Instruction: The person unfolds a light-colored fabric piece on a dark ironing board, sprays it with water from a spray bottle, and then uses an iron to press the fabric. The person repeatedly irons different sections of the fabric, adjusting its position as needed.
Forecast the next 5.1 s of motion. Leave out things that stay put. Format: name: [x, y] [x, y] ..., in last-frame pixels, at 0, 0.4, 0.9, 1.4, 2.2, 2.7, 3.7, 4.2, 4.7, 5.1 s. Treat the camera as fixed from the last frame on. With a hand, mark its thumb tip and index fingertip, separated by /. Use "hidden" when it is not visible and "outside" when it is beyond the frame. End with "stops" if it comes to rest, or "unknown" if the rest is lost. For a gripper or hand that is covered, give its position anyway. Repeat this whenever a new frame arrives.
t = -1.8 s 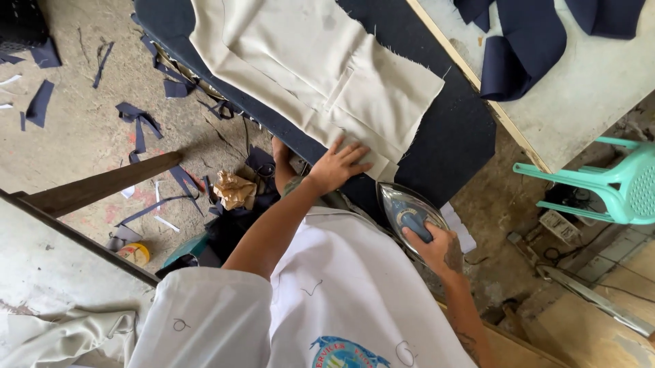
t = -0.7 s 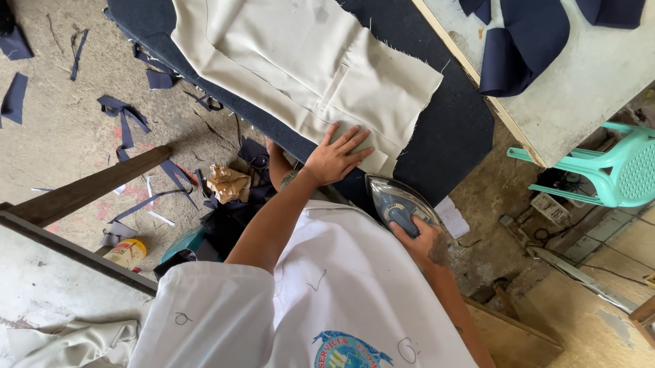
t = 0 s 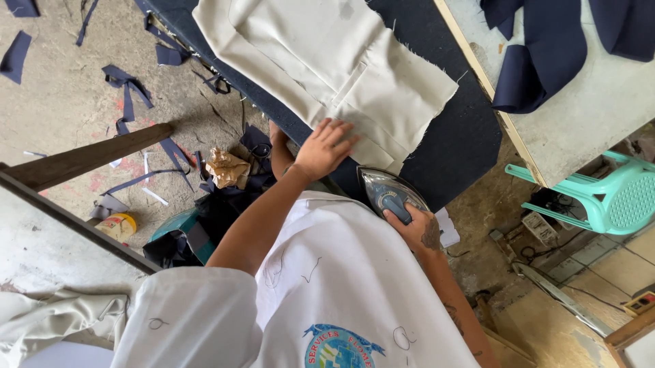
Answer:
blue and steel clothes iron: [392, 197] [383, 189] [379, 188] [379, 188] [368, 184] [368, 184] [349, 170] [347, 163] [334, 154] [327, 149]
left hand: [357, 153]/[361, 137] [350, 142]/[353, 113] [318, 134]/[312, 138] [329, 137]/[312, 134] [333, 133]/[315, 133] [320, 132]/[316, 133] [305, 120]/[304, 121] [302, 115]/[299, 119] [290, 103]/[289, 106] [279, 93]/[276, 97]
right hand: [387, 212]/[407, 225] [375, 203]/[395, 216] [370, 203]/[391, 213] [372, 202]/[391, 212] [360, 199]/[382, 208] [360, 199]/[384, 209] [341, 186]/[363, 192] [338, 180]/[362, 190] [326, 167]/[350, 176] [319, 161]/[342, 168]

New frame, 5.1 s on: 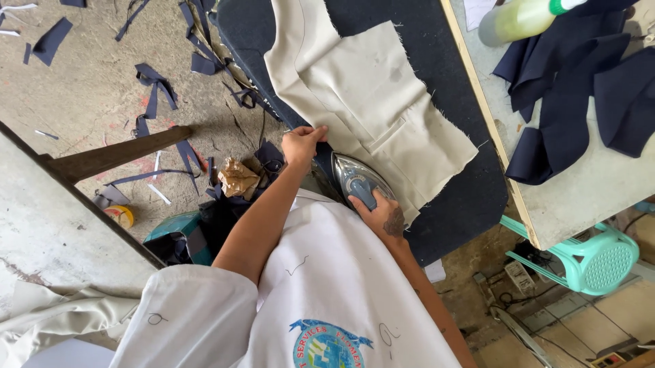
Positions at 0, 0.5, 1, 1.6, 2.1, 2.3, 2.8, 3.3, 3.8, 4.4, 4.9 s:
blue and steel clothes iron: [360, 187] [353, 176] [343, 164] [334, 154] [333, 150] [329, 147] [327, 144] [326, 133] [348, 152] [384, 208] [452, 271]
left hand: [324, 129]/[319, 132] [312, 115]/[309, 118] [306, 107]/[301, 112] [286, 90]/[283, 93] [272, 81]/[274, 85] [270, 83]/[271, 87] [261, 84]/[264, 91] [259, 84]/[262, 90] [260, 81]/[262, 88] [253, 80]/[257, 88] [252, 91]/[243, 95]
right hand: [351, 197]/[370, 205] [342, 188]/[361, 195] [333, 176]/[353, 186] [323, 165]/[343, 175] [323, 162]/[344, 174] [321, 156]/[342, 169] [315, 156]/[339, 166] [318, 140]/[337, 155] [336, 158]/[356, 172] [375, 207]/[387, 220] [460, 267]/[456, 277]

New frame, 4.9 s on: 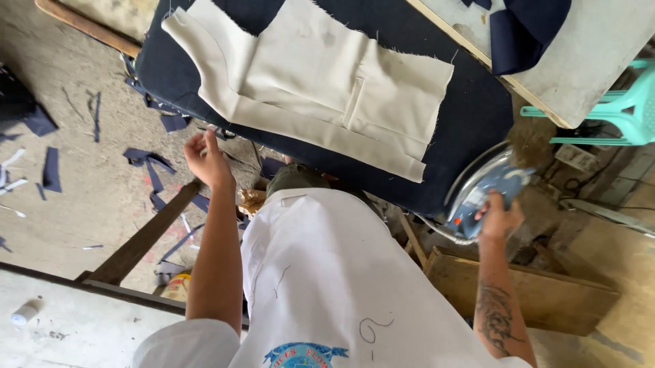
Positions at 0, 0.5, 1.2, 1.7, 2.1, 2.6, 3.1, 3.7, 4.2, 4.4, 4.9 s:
blue and steel clothes iron: [485, 192] [518, 156] [494, 168] stops
cream fabric garment panel: [312, 85] [312, 85] [312, 85] [326, 88] [323, 88] [325, 89] [330, 88] [329, 80] [330, 80] [332, 80] [328, 76]
left hand: [206, 128]/[202, 135] [266, 202]/[265, 201] [172, 111]/[175, 112] [177, 34]/[172, 37] [172, 44]/[166, 50] [194, 110]/[194, 108] [192, 118]/[189, 118] [213, 125]/[210, 131] [211, 137]/[207, 145] [205, 148]/[201, 155] [163, 158]/[159, 157]
right hand: [490, 185]/[492, 196] [483, 174]/[502, 177] [428, 217]/[432, 213] [246, 134]/[231, 127] [228, 128]/[210, 110] [242, 120]/[217, 108] [240, 110]/[225, 109] [223, 108]/[216, 106] [222, 111]/[212, 105] [223, 112]/[213, 106] [214, 106]/[211, 105]

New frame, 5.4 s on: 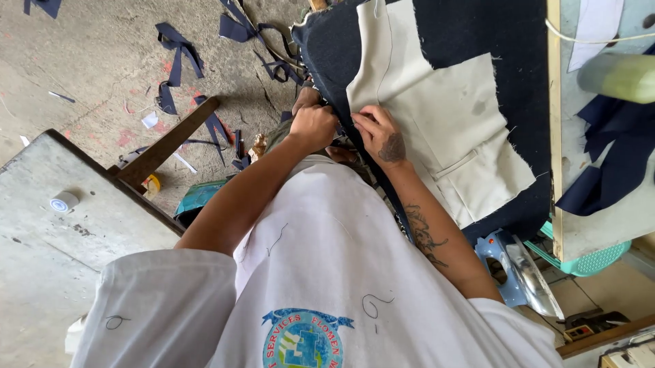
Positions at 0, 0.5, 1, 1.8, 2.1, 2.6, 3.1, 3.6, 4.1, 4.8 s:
blue and steel clothes iron: [514, 273] [514, 273] [514, 273] [514, 273] [514, 273] [514, 273] [514, 273] [514, 273] [493, 270] [460, 280]
cream fabric garment panel: [436, 125] [434, 126] [430, 132] [429, 134] [427, 132] [432, 147] stops
left hand: [332, 125]/[329, 127] [321, 54]/[312, 66] [361, 32]/[360, 27] [359, 24]/[355, 2] [360, 73]/[378, 50] [243, 46]/[239, 33] [279, 177]/[282, 172] [304, 175]/[306, 171] [417, 223]/[421, 221] [430, 235]/[452, 226]
right hand: [356, 119]/[350, 114] [366, 104]/[357, 97] [355, 102]/[346, 87] [355, 108]/[345, 90] [374, 115]/[363, 95] [425, 245]/[426, 239] [455, 260]/[453, 273] [468, 264]/[487, 270] [492, 275]/[494, 283] [454, 290]/[463, 302]

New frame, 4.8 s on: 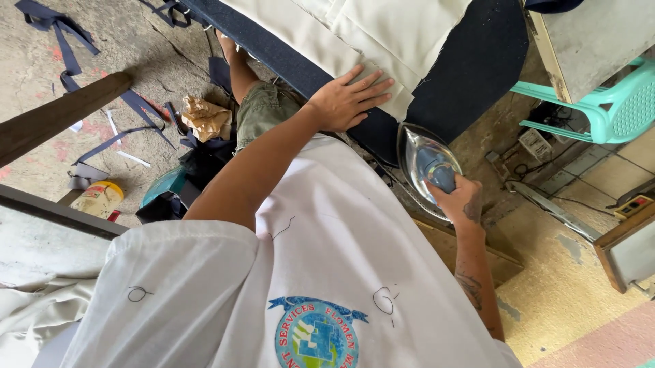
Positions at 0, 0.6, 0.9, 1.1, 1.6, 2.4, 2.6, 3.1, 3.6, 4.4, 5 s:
blue and steel clothes iron: [431, 169] [416, 154] [417, 146] [418, 146] [431, 157] [459, 168] [450, 172] [410, 158] [394, 143] [375, 123] [376, 121]
left hand: [369, 120]/[392, 96] [369, 121]/[395, 93] [369, 120]/[394, 91] [366, 108]/[389, 84] [365, 102]/[387, 78] [374, 133]/[398, 115] [375, 132]/[398, 113] [338, 78]/[332, 64] [295, 62]/[290, 68] [336, 68]/[308, 51] [341, 71]/[326, 39]
right hand: [426, 183]/[442, 195] [407, 170]/[425, 172] [409, 163]/[425, 164] [412, 163]/[429, 161] [424, 166]/[439, 176] [455, 165]/[460, 187] [444, 171]/[453, 190] [396, 172]/[420, 184] [385, 163]/[410, 175] [367, 146]/[394, 153] [366, 139]/[393, 143]

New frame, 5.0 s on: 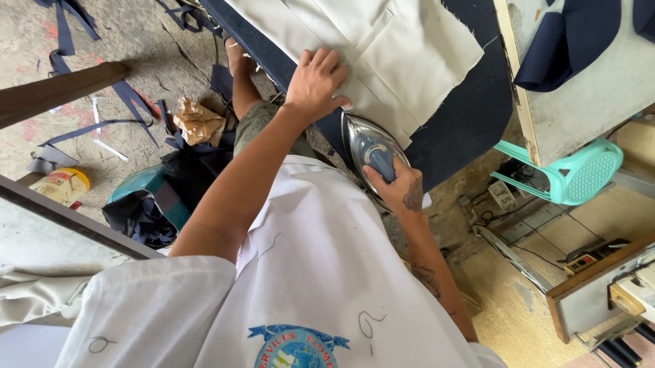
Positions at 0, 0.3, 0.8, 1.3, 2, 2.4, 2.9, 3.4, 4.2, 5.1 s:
blue and steel clothes iron: [376, 155] [383, 161] [393, 172] [339, 124] [358, 132] [362, 135] [393, 179] [321, 110] [309, 91] [243, 29]
left hand: [349, 104]/[341, 74] [346, 100]/[340, 72] [282, 56]/[277, 56] [256, 24]/[245, 26] [244, 10]/[237, 16] [239, 7]/[234, 17] [240, 7]/[233, 17] [226, 0]/[223, 6] outside outside
right hand: [365, 170]/[389, 178] [376, 171]/[389, 170] [378, 182]/[395, 198] [329, 134]/[357, 146] [345, 146]/[373, 168] [351, 140]/[375, 166] [385, 179]/[396, 200] [308, 130]/[338, 150] [296, 104]/[327, 130] [229, 51]/[267, 76]

